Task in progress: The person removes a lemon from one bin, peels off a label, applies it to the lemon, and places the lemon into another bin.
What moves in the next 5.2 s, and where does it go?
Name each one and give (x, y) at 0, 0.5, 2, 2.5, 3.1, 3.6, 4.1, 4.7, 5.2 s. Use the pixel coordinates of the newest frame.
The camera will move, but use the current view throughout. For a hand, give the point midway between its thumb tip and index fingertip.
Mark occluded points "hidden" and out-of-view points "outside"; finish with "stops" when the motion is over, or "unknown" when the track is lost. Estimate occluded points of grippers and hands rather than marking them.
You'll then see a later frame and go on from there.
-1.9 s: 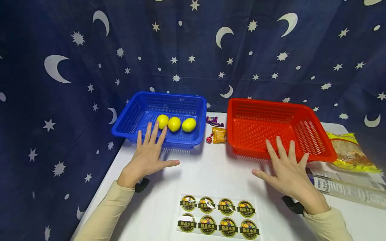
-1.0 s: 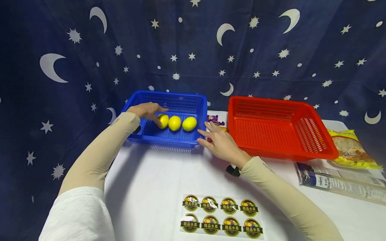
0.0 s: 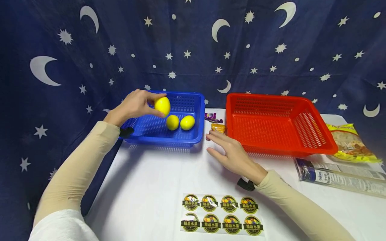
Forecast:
yellow lemon: (162, 106) (208, 166) (222, 169) (222, 169) (222, 169) (219, 169) stops
round black and gold label: (209, 203) (209, 203) (209, 203) (210, 206) (216, 167) (218, 165) stops
left hand: (166, 107) (210, 164) (203, 197) (210, 207) (216, 168) (217, 163) (218, 162) (219, 165) (218, 165)
right hand: (208, 143) (223, 163) (233, 201) (232, 211) (230, 171) (219, 170) (221, 168) (223, 166) (224, 166)

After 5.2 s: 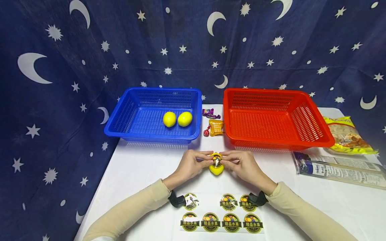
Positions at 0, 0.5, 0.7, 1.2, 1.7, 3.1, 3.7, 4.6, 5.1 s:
yellow lemon: (217, 165) (217, 166) (218, 165) (230, 160) (253, 112) (240, 121) stops
round black and gold label: (217, 161) (217, 162) (219, 162) (231, 159) (254, 110) (241, 119) stops
left hand: (216, 162) (216, 163) (217, 162) (225, 148) (236, 130) (234, 126) (185, 113) (190, 118) (193, 118)
right hand: (222, 162) (218, 162) (218, 164) (229, 161) (252, 113) (241, 109) (198, 141) (197, 143) (208, 143)

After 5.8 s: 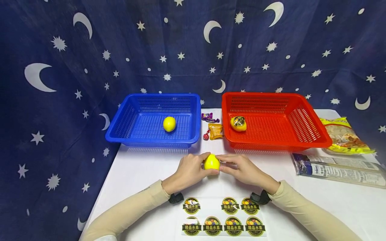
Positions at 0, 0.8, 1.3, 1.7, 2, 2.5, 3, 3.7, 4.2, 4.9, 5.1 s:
yellow lemon: (212, 164) (213, 167) (213, 167) (213, 167) (213, 167) (213, 168) (213, 168) (214, 168) (217, 169) (260, 114) (257, 120)
round black and gold label: (191, 206) (191, 206) (191, 206) (193, 209) (202, 184) (213, 164) (214, 164) (214, 163) (217, 166) (259, 110) (257, 116)
left hand: (217, 167) (200, 180) (193, 206) (194, 207) (203, 181) (213, 160) (215, 161) (213, 163) (215, 163) (234, 135) (234, 136)
right hand: (219, 164) (220, 165) (223, 215) (224, 216) (222, 210) (218, 167) (216, 163) (218, 163) (213, 169) (257, 115) (255, 120)

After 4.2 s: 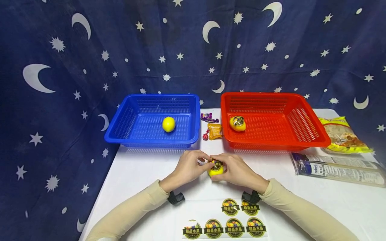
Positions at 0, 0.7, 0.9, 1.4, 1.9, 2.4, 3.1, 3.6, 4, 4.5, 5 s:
yellow lemon: (216, 169) (259, 114) (256, 119) (255, 125) stops
yellow lemon: (169, 125) (169, 125) (169, 125) (169, 125) (169, 125) (169, 125) (170, 123) (178, 120) (201, 150) (209, 166) (211, 165)
round black and gold label: (217, 166) (258, 110) (256, 116) (255, 121) stops
left hand: (215, 163) (233, 135) (233, 136) (233, 136) (205, 116) (170, 117) (174, 123) (184, 121) (205, 151) (214, 165) (211, 162)
right hand: (212, 169) (257, 115) (255, 120) (254, 125) (230, 118) (195, 148) (196, 150) (201, 150) (214, 156) (215, 165) (223, 165)

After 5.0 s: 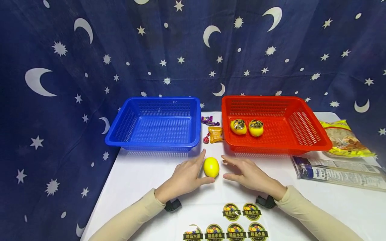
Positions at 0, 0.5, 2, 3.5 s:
round black and gold label: (231, 212) (231, 212) (216, 166) (217, 167)
left hand: (212, 165) (226, 215) (215, 163) (215, 166)
right hand: (224, 168) (241, 212) (220, 166) (213, 170)

